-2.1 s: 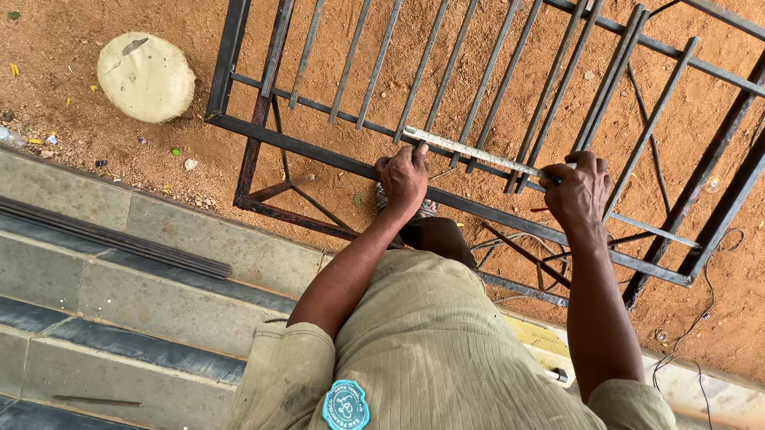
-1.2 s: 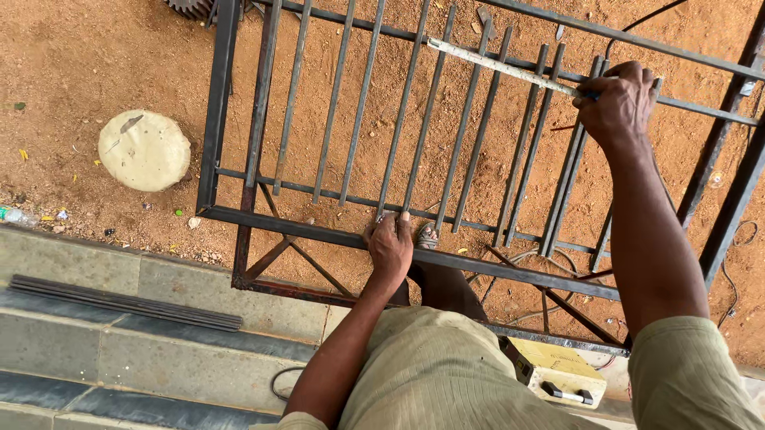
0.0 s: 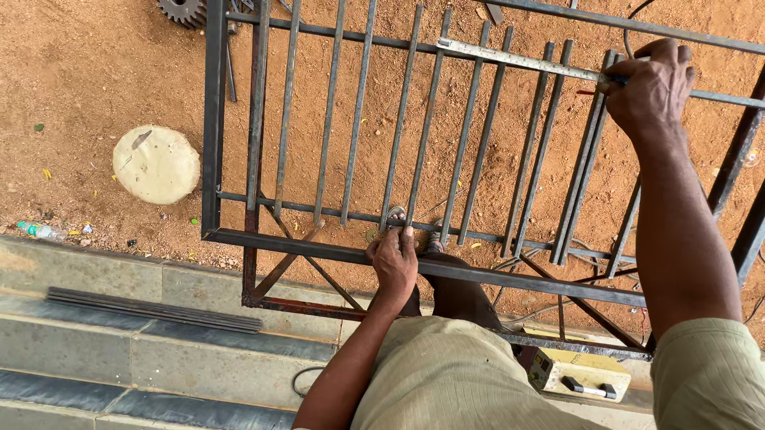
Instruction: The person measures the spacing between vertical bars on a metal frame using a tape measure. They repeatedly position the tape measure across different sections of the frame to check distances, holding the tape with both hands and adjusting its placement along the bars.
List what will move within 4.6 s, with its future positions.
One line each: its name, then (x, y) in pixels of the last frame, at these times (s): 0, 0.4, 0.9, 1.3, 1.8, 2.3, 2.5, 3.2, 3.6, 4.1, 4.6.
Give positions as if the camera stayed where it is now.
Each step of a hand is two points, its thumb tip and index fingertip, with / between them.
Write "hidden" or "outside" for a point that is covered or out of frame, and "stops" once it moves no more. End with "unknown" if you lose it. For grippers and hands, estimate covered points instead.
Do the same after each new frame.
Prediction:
blue tape measure: (614, 80) (611, 82) (606, 83) (604, 84) (588, 79) (599, 83) (612, 121) (650, 271) (640, 322) (651, 328) (661, 314)
short gray steel bar: (429, 116) (428, 116) (427, 117) (428, 119) (428, 118) (429, 119) (430, 120) (424, 136) stops
left hand: (410, 230)/(409, 236) (409, 231)/(408, 236) (409, 232)/(409, 239) (409, 232)/(409, 237) (410, 232)/(409, 238) (410, 232)/(409, 238) (415, 232)/(407, 243) (446, 243)/(435, 247) (454, 196)/(449, 184) (469, 192)/(448, 192) (447, 195)/(444, 174)
right hand: (602, 88)/(609, 78) (599, 90)/(608, 81) (596, 96)/(604, 85) (595, 94)/(600, 83) (581, 87)/(585, 78) (588, 92)/(594, 82) (599, 125)/(606, 117) (630, 266)/(644, 260) (623, 316)/(635, 308) (635, 325)/(646, 316) (644, 313)/(654, 300)

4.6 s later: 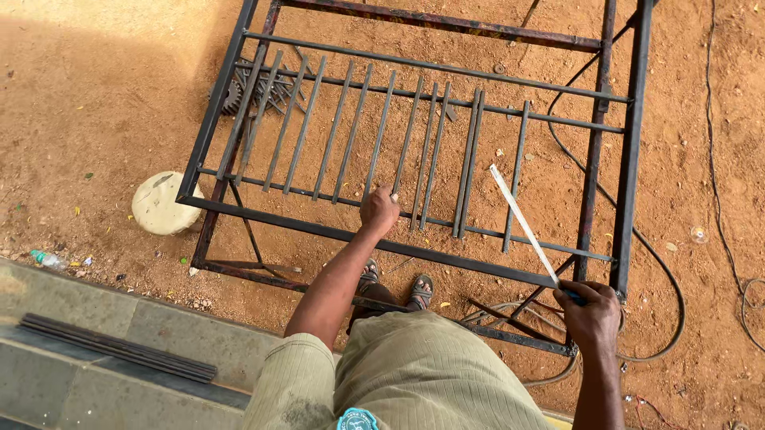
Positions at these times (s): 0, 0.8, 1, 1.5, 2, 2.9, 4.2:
blue tape measure: (571, 295) (548, 261) (511, 239) (474, 226) (472, 227) (496, 189) (502, 121)
short gray steel bar: (379, 140) (380, 139) (383, 144) (374, 140) (370, 143) (371, 133) (371, 113)
left hand: (390, 204)/(389, 188) (379, 215)/(366, 212) (382, 219)/(369, 217) (379, 218)/(371, 219) (379, 218)/(371, 218) (378, 219)/(370, 220) (375, 215)/(367, 214)
right hand: (556, 294)/(565, 284) (537, 262)/(542, 254) (502, 244)/(505, 238) (467, 229)/(470, 223) (465, 232)/(467, 224) (492, 193)/(495, 187) (499, 121)/(499, 120)

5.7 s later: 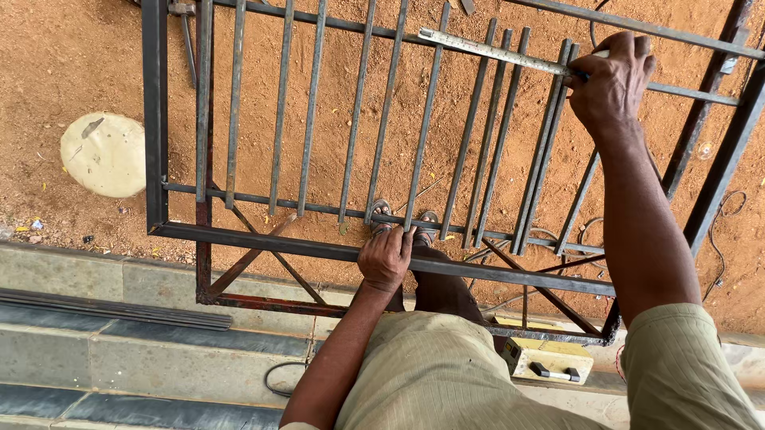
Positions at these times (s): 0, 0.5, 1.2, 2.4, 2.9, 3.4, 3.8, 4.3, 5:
blue tape measure: (576, 74) (562, 64) (584, 73) (574, 72) (559, 65) (589, 77) (592, 79) (562, 65) (556, 68)
right hand: (569, 78)/(574, 71) (556, 66)/(558, 63) (582, 74)/(582, 71) (572, 75)/(572, 70) (554, 65)/(558, 63) (589, 78)/(588, 76) (586, 81)/(588, 76) (562, 64)/(561, 61) (554, 69)/(554, 66)

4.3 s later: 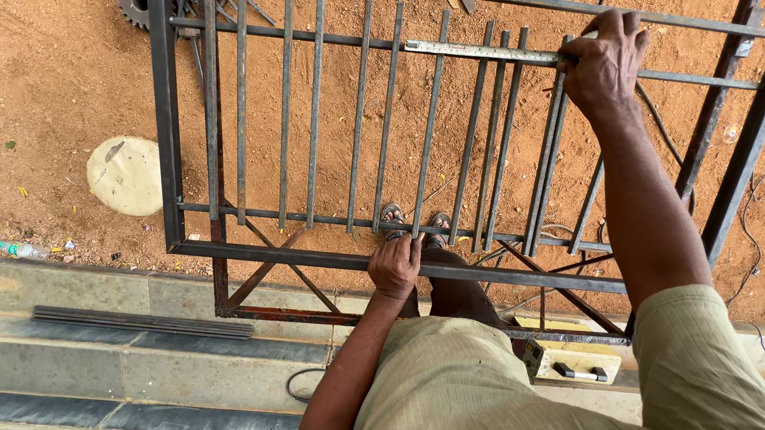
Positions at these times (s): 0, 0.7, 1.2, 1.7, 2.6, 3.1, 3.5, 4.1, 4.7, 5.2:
blue tape measure: (567, 61) (561, 64) (575, 140) (532, 229) (534, 231) (536, 234) (558, 236) (563, 198) (532, 105) (506, 37)
short gray steel bar: (430, 123) (432, 121) (432, 129) (438, 136) (447, 143) (453, 139) (445, 149) (456, 158) (451, 153) (446, 146)
left hand: (419, 238)/(408, 236) (420, 237)/(409, 235) (419, 234)/(409, 232) (426, 232)/(416, 230) (432, 230)/(421, 229) (432, 229)/(422, 226) (429, 234)/(418, 232) (434, 244)/(421, 241) stops
right hand: (567, 60)/(566, 57) (558, 66)/(559, 62) (569, 144)/(571, 138) (525, 231)/(526, 225) (526, 233)/(526, 227) (528, 234)/(529, 228) (551, 241)/(555, 232) (549, 191)/(554, 179) (546, 81)/(534, 86) (502, 28)/(523, 32)

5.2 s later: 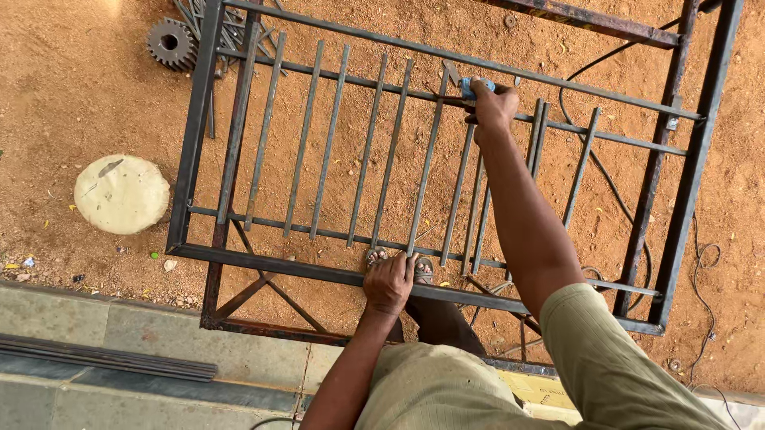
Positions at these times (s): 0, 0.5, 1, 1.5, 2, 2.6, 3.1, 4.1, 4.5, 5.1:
blue tape measure: (477, 88) (471, 84) (465, 87) (474, 86) (539, 226) (497, 316) (531, 351) (582, 274) (571, 257) (567, 251)
short gray steel bar: (428, 161) (428, 158) (428, 158) (429, 158) (415, 148) stops
short gray steel bar: (460, 177) (460, 177) (460, 177) (460, 177) (460, 177) (460, 177) (460, 177) (439, 133) (444, 134) (441, 147)
left hand: (413, 257)/(404, 254) (413, 256)/(403, 252) (412, 257)/(402, 252) (414, 256)/(404, 252) (415, 269)/(399, 259) (475, 304)/(473, 318) (482, 295)/(468, 303) (421, 217)/(414, 223) (420, 222)/(418, 226) (426, 224)/(415, 225)
right hand: (474, 81)/(490, 87) (469, 77)/(481, 78) (462, 80)/(479, 79) (473, 78)/(488, 75) (546, 217)/(541, 204) (484, 327)/(501, 298) (513, 350)/(510, 326) (573, 277)/(578, 268) (562, 264)/(567, 255) (559, 254)/(564, 245)

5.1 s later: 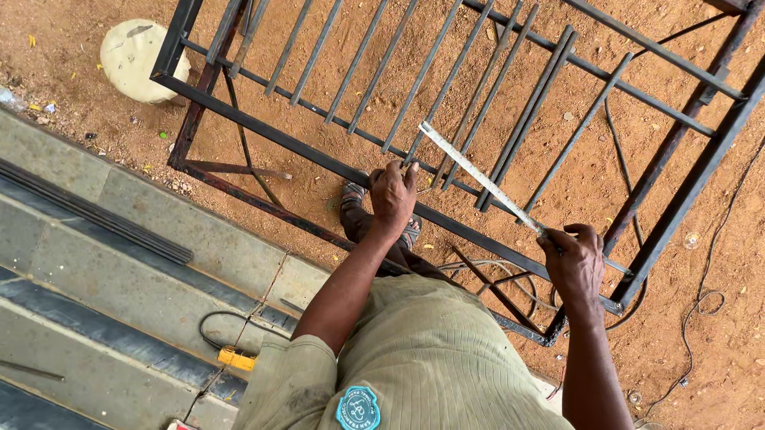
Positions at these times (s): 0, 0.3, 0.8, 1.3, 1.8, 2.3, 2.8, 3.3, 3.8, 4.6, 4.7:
blue tape measure: (549, 240) (548, 235) (543, 229) (543, 229) (542, 228) (556, 234) (573, 265) (581, 280) (580, 320) (571, 332) (570, 332)
short gray steel bar: (478, 94) (478, 94) (478, 94) (478, 94) (478, 94) (478, 94) (485, 107) (482, 102) (458, 104) (441, 116) (441, 116)
short gray steel bar: (491, 97) (491, 97) (491, 97) (491, 97) (491, 97) (491, 97) (491, 97) (491, 97) (485, 111) (532, 153) (538, 160)
short gray steel bar: (524, 116) (524, 116) (524, 116) (524, 116) (524, 116) (524, 116) (524, 116) (524, 116) (524, 116) (539, 158) (546, 164)
short gray steel bar: (530, 121) (530, 121) (530, 121) (530, 121) (530, 121) (530, 121) (530, 121) (530, 121) (530, 121) (544, 162) (550, 167)
left hand: (413, 168)/(402, 167) (409, 168)/(404, 168) (412, 165)/(403, 160) (410, 165)/(403, 160) (411, 163)/(403, 161) (412, 177)/(405, 176) (441, 191)/(429, 206) (434, 194)/(426, 187) (481, 161)/(459, 118) (520, 189)/(508, 142) (524, 193)/(514, 145)
right hand: (540, 241)/(548, 234) (540, 238)/(546, 232) (532, 232)/(540, 225) (532, 231)/(539, 224) (531, 232)/(537, 224) (543, 236)/(553, 228) (558, 264)/(569, 258) (568, 275)/(581, 269) (569, 314)/(581, 310) (557, 328)/(570, 327) (557, 328)/(570, 326)

